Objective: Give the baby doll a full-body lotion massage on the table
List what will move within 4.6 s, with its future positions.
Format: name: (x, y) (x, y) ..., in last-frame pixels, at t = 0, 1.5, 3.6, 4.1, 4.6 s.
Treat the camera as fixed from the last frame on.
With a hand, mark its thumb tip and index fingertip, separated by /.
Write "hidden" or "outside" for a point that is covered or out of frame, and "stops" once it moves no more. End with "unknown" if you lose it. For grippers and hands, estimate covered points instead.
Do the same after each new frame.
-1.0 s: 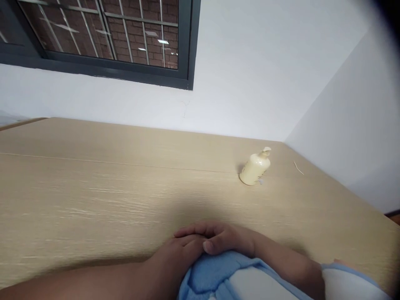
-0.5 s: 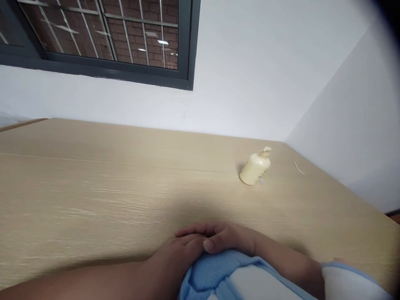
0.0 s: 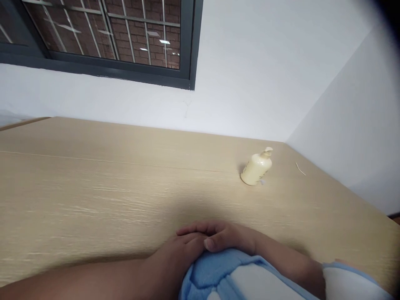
baby doll in blue overalls: (242, 278) (242, 277) hidden (217, 244) (205, 260)

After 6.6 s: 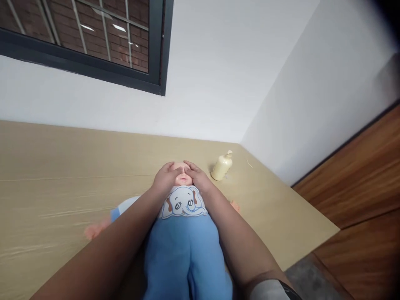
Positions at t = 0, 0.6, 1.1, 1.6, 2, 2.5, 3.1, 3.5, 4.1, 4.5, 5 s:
baby doll in blue overalls: (186, 223) (182, 222) (184, 222) (180, 218) stops

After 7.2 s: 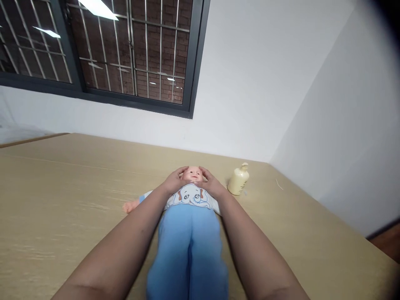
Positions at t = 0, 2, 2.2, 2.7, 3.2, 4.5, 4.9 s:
left hand: (194, 181)/(190, 168) (190, 176)/(189, 169) (194, 181)/(189, 168) (190, 182)/(190, 169) (194, 182)/(190, 168) (191, 178)/(190, 167) (228, 162)/(226, 160)

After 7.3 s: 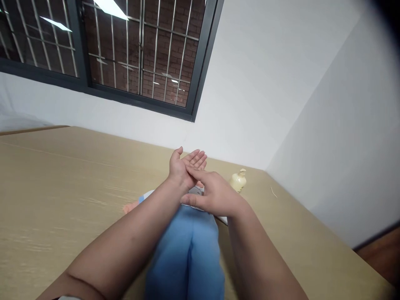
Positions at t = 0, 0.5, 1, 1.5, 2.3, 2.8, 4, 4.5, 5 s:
left hand: (183, 147)/(198, 149) (191, 151)/(204, 155) (188, 149)/(199, 152) (182, 148)/(194, 151) (186, 148)/(199, 151) (187, 149)/(197, 153) (191, 152)/(201, 156) (182, 148)/(193, 151) (182, 148)/(195, 151)
right hand: (181, 201)/(184, 163) (183, 190)/(185, 172) (185, 190)/(190, 162) (184, 197)/(183, 174) (176, 201)/(185, 160) (183, 185)/(187, 158) (182, 187)/(186, 159) (184, 187)/(186, 163) (177, 204)/(182, 164)

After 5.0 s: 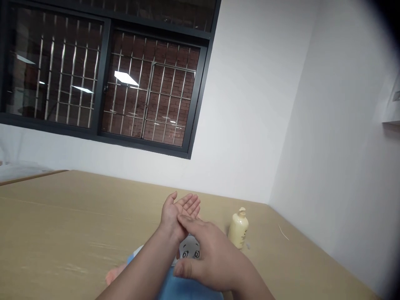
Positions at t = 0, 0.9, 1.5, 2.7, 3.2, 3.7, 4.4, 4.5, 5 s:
left hand: (179, 192)/(191, 194) (178, 195)/(187, 191) (179, 192)/(193, 191) (176, 190)/(192, 192) (183, 233)/(187, 229) (182, 241)/(188, 237) (196, 269)/(205, 258) (198, 270)/(205, 251) (182, 239)/(187, 236)
right hand: (172, 269)/(178, 213) (172, 270)/(178, 213) (184, 240)/(188, 205) (171, 263)/(179, 207) (192, 287)/(179, 270) (190, 277)/(184, 251) (208, 249)/(202, 243) stops

